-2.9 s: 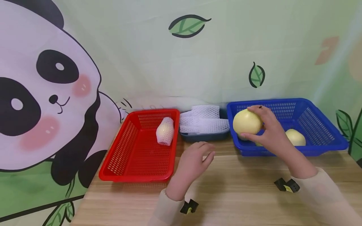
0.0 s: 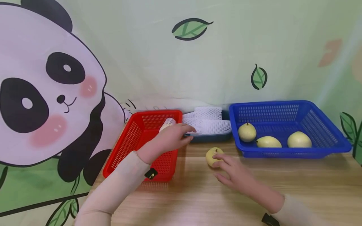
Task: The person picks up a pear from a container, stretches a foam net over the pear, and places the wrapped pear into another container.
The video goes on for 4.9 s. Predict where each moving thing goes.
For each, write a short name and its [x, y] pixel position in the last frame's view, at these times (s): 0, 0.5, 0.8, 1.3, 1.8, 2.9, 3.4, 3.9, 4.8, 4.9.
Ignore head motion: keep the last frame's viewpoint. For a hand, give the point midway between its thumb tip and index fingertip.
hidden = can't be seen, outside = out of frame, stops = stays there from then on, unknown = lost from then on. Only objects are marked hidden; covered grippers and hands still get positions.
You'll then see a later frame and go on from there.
white foam net: [208, 114] [208, 114] [208, 114] [208, 114] [215, 112] [209, 109] [198, 104] [206, 127] [209, 136] [210, 139]
left hand: [191, 135] [203, 120] [210, 117] [207, 119] [206, 120] [195, 106] [186, 105] [192, 127] [205, 137] [204, 138]
right hand: [208, 166] [202, 187] [201, 197] [205, 196] [209, 198] [207, 185] [211, 153] [199, 137] [208, 139] [212, 138]

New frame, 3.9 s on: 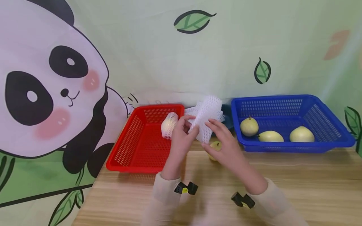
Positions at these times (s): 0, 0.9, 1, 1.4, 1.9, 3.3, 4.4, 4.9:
white foam net: [207, 117] [211, 128] [212, 131] [215, 127] [224, 136] [218, 147] stops
left hand: [194, 122] [207, 131] [206, 132] [193, 129] [202, 144] [205, 154] [209, 144] [213, 145]
right hand: [201, 132] [210, 133] [213, 132] [226, 128] [231, 135] [225, 157] [224, 157] [230, 161]

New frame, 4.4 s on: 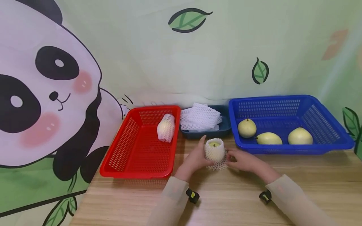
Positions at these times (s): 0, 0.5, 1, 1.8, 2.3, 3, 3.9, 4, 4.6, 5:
yellow pear: [215, 151] [216, 151] [214, 148] [162, 116] [142, 100] [143, 117] [149, 128] stops
white foam net: [215, 154] [217, 153] [215, 151] [162, 120] [142, 103] [143, 118] [149, 128] stops
left hand: [206, 146] [210, 147] [208, 144] [163, 113] [140, 98] [143, 113] [147, 122] [147, 122] [148, 123] [146, 113]
right hand: [222, 159] [228, 164] [231, 168] [196, 163] [169, 170] [162, 171] stops

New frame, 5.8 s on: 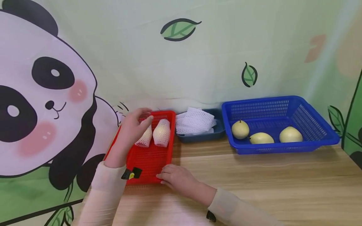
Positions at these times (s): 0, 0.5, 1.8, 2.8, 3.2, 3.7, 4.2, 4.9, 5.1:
yellow pear: [240, 130] [240, 130] [240, 130] [240, 130] [240, 130] [240, 129] [243, 125] [242, 117] [238, 117]
left hand: [152, 114] [170, 130] [233, 148] [234, 145] [233, 145] [233, 145] [233, 145] [227, 148] [215, 150]
right hand: [159, 174] [172, 170] [235, 113] [231, 125] [231, 127] [231, 126] [233, 122] [232, 115] [228, 116]

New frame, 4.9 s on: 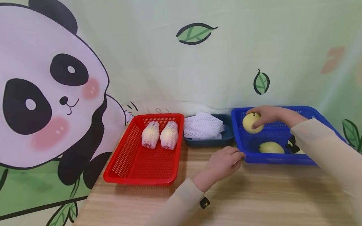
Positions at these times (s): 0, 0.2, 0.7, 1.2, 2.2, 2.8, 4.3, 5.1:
yellow pear: [253, 123] [248, 124] [227, 142] [214, 157] [212, 160] stops
left hand: [236, 154] [224, 155] [194, 159] [182, 165] [179, 167] [181, 168] [196, 119] [194, 121]
right hand: [242, 120] [238, 122] [219, 138] [207, 151] [206, 155] [205, 155] [212, 180] [216, 185]

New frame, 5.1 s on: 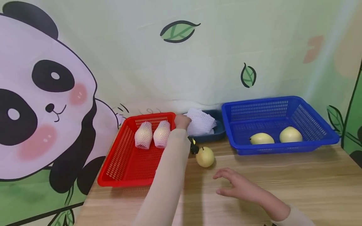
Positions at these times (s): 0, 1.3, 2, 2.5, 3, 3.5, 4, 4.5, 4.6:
white foam net: [200, 121] [206, 127] [206, 131] [211, 122] [208, 126] [208, 134] [203, 156] [203, 147] [203, 148]
left hand: [186, 119] [187, 119] [188, 124] [203, 133] [203, 136] [194, 138] [189, 155] stops
right hand: [209, 180] [217, 138] [215, 133] [213, 130] [210, 134] [211, 137] [214, 154] [211, 150] [209, 150]

